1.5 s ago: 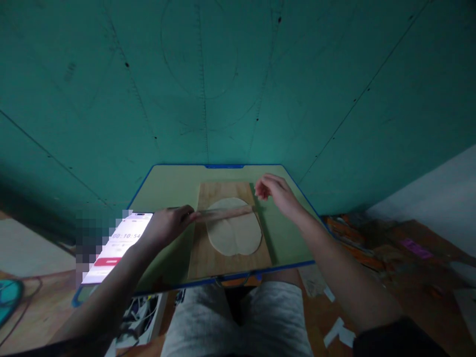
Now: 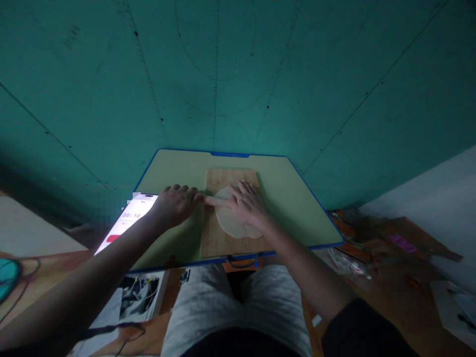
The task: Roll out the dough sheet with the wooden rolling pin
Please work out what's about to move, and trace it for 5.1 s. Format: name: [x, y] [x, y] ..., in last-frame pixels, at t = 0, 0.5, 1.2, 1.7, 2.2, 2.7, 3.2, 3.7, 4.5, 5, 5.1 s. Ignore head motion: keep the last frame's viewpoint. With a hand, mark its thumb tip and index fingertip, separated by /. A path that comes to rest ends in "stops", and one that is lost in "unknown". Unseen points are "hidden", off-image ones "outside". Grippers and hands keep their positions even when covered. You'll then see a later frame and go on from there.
wooden rolling pin: [216, 201] [213, 208] [234, 194] [236, 196] [234, 202] [234, 215] [237, 204] [240, 195] [229, 213] [246, 197] [247, 196]
left hand: [200, 196]/[195, 197] [193, 210]/[193, 198] [214, 192]/[217, 190] [232, 171]/[230, 169] [229, 186]/[226, 180] [222, 211]/[217, 199] [230, 191]/[224, 181] [231, 167]/[227, 169] [218, 205]/[219, 191] [241, 168]/[235, 164] [242, 165]/[235, 163]
right hand: [230, 197]/[229, 186] [222, 224]/[226, 196] [252, 179]/[248, 180] [253, 177]/[250, 177] [246, 198]/[244, 193] [242, 228]/[250, 204] [252, 191]/[256, 183] [254, 180]/[256, 176] [233, 233]/[240, 204] [254, 185]/[257, 181] [256, 184]/[259, 182]

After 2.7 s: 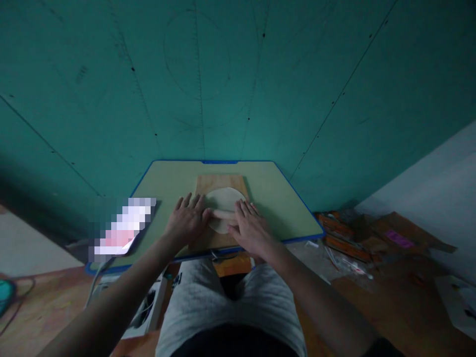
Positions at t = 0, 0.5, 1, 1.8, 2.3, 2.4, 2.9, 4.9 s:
wooden rolling pin: [220, 214] [225, 205] [229, 197] [216, 212] [233, 199] [234, 198] [221, 208] [223, 198]
left hand: [209, 211]/[205, 201] [217, 193]/[212, 185] [218, 173]/[215, 174] [205, 206]/[208, 194] [227, 173]/[222, 170] [228, 170]/[222, 169] [214, 193]/[213, 189] [216, 184]/[212, 182]
right hand: [227, 225]/[235, 203] [237, 192]/[242, 185] [241, 183]/[242, 179] [219, 229]/[226, 203] [239, 187]/[243, 183] [241, 186]/[245, 184] [222, 217]/[229, 197] [234, 186]/[237, 183]

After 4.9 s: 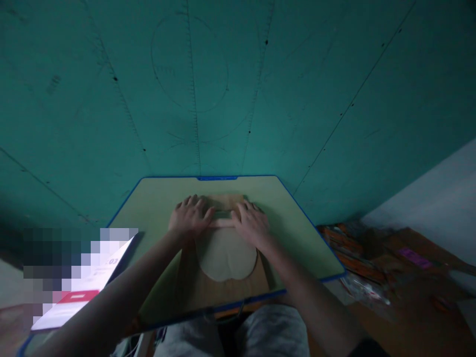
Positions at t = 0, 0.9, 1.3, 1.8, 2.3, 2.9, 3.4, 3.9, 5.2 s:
wooden rolling pin: [220, 223] [222, 208] [220, 214] [227, 234] [227, 227] [225, 223] [231, 245] [170, 209] [135, 241]
right hand: [233, 210]/[236, 205] [237, 186]/[236, 189] [235, 200]/[237, 194] [244, 235]/[247, 216] [246, 221]/[250, 208] [243, 214]/[240, 206] [265, 267]/[256, 236] [250, 222]/[236, 215] [204, 226]/[203, 234]

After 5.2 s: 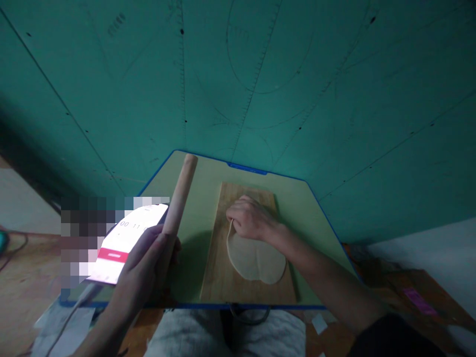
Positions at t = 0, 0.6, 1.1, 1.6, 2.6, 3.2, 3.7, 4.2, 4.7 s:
wooden rolling pin: [174, 218] [194, 217] [237, 205] [285, 260] [262, 241] [264, 253] [269, 250] [320, 248] [332, 257]
round dough sheet: [256, 248] [254, 244] [251, 241] [253, 235] [253, 235] [253, 235] [253, 235] [253, 235] [258, 234]
left hand: [170, 233]/[173, 238] [192, 237]/[186, 234] [225, 223]/[223, 222] [246, 259]/[242, 257] [261, 230]/[254, 213] [260, 247]/[250, 226] [231, 215]/[224, 212] [229, 210]/[226, 212] unknown
right hand: [235, 218]/[232, 226] [256, 204]/[242, 197] [282, 249]/[275, 234] [340, 254]/[328, 243] [281, 224]/[277, 219] [285, 239]/[281, 220] [299, 252]/[292, 264] [345, 255]/[339, 269] [285, 269]/[283, 259]

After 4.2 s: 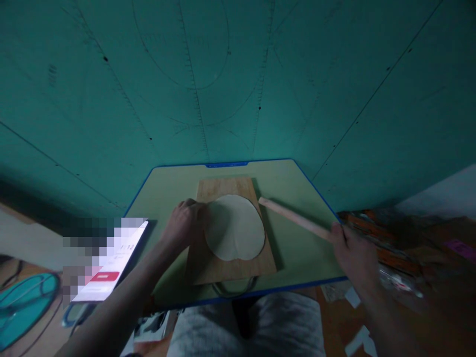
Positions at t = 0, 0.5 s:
right hand: [331, 225]/[331, 241] [260, 254]/[258, 245]

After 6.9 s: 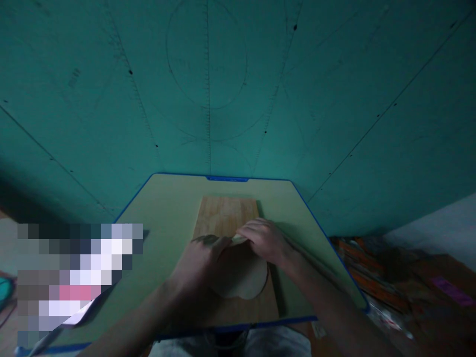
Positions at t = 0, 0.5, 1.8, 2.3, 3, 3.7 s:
round dough sheet: [239, 268] [240, 271] [243, 278] [241, 270] [229, 240] [225, 235]
right hand: [243, 235]/[236, 239] [246, 241]/[236, 240] [250, 241]/[242, 243] [245, 233]/[242, 236] [230, 210]/[232, 219] [236, 201]/[236, 204]

